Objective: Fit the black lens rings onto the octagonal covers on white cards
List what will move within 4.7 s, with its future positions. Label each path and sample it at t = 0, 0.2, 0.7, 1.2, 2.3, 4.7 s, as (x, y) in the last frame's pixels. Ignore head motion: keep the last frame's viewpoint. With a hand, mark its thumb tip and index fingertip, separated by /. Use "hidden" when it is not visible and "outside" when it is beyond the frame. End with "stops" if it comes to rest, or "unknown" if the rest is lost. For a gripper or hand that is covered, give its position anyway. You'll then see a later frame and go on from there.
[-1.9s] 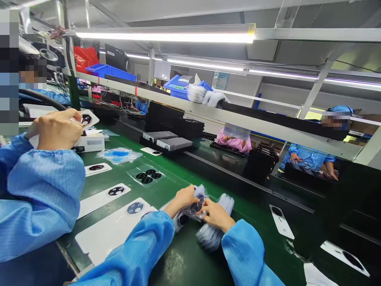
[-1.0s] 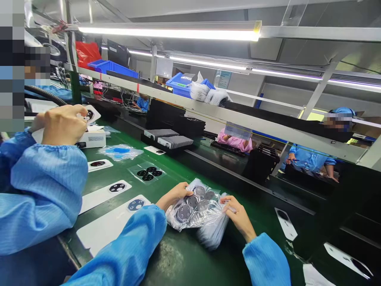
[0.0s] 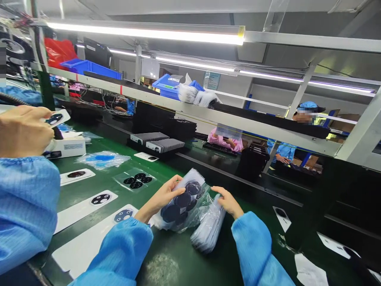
stack of black lens ring sheets: (182, 202) (180, 199) (168, 179) (157, 170) (181, 192) hidden
stack of black lens ring sheets: hidden hidden (176, 208) (176, 208) hidden (183, 189)
clear plastic bag: (190, 210) (189, 209) (193, 200) (185, 232) (175, 248) (175, 248)
left hand: (187, 188)/(185, 185) (188, 186)/(184, 183) (167, 164)/(160, 163) (156, 154)/(153, 152) (184, 172)/(185, 171) (182, 188)/(182, 186)
right hand: (213, 193)/(211, 189) (202, 195)/(202, 189) (204, 202)/(204, 199) (199, 234)/(190, 226) (195, 191)/(194, 188) unknown

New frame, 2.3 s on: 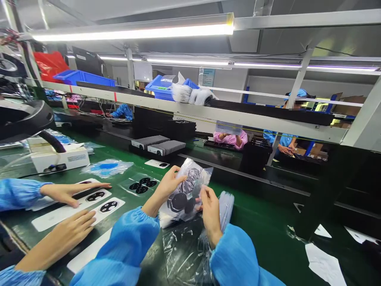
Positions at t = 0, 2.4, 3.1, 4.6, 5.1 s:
stack of black lens ring sheets: (185, 193) hidden (243, 255) (193, 196) (190, 193)
stack of black lens ring sheets: hidden (187, 190) (199, 194) (192, 203) (189, 200)
left hand: (187, 173)/(188, 172) (186, 189)/(186, 186) (199, 201)/(200, 195) (193, 200)/(192, 195) (198, 203)/(192, 192)

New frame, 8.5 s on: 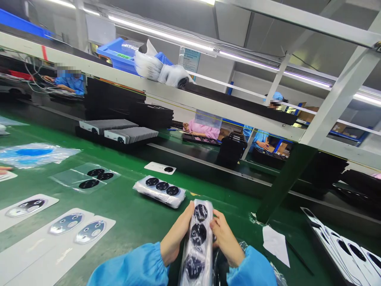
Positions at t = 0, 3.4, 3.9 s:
plastic-wrapped bundle of lens ring sheets: (198, 242) (220, 254) (222, 260)
left hand: (196, 201)/(203, 203) (216, 212)/(217, 209) (220, 213)/(219, 209)

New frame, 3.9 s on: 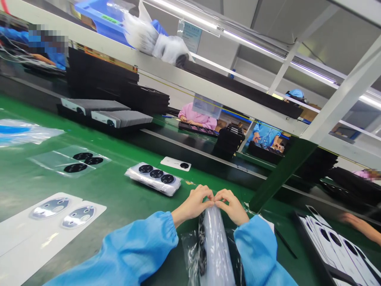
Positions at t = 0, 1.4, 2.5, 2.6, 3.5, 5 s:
plastic-wrapped bundle of lens ring sheets: (214, 246) (217, 242) (213, 252) (213, 255) stops
left hand: (215, 203)/(214, 199) (214, 209)/(214, 215) (217, 221)/(219, 218) (218, 226)/(216, 219) (219, 234)/(218, 226) (212, 231)/(218, 230)
right hand: (214, 203)/(213, 204) (223, 212)/(224, 217) (224, 216)/(223, 214) (220, 221)/(221, 217) (228, 229)/(226, 226) (226, 232)/(229, 239)

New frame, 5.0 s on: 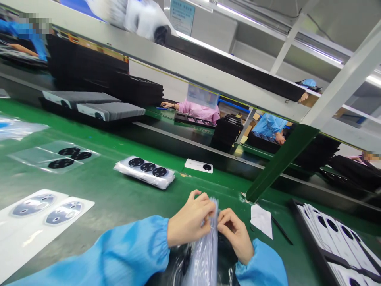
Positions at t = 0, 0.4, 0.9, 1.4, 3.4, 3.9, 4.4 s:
plastic-wrapped bundle of lens ring sheets: (204, 248) (203, 237) (205, 221) (198, 233) (192, 259) (190, 280) (196, 275)
left hand: (204, 223)/(210, 222) (206, 223)/(207, 228) (197, 241)/(189, 246) (179, 241)/(174, 254) (163, 269)/outside (179, 257)/(171, 250) (192, 259)/(189, 254)
right hand: (219, 224)/(222, 230) (203, 234)/(214, 239) unknown

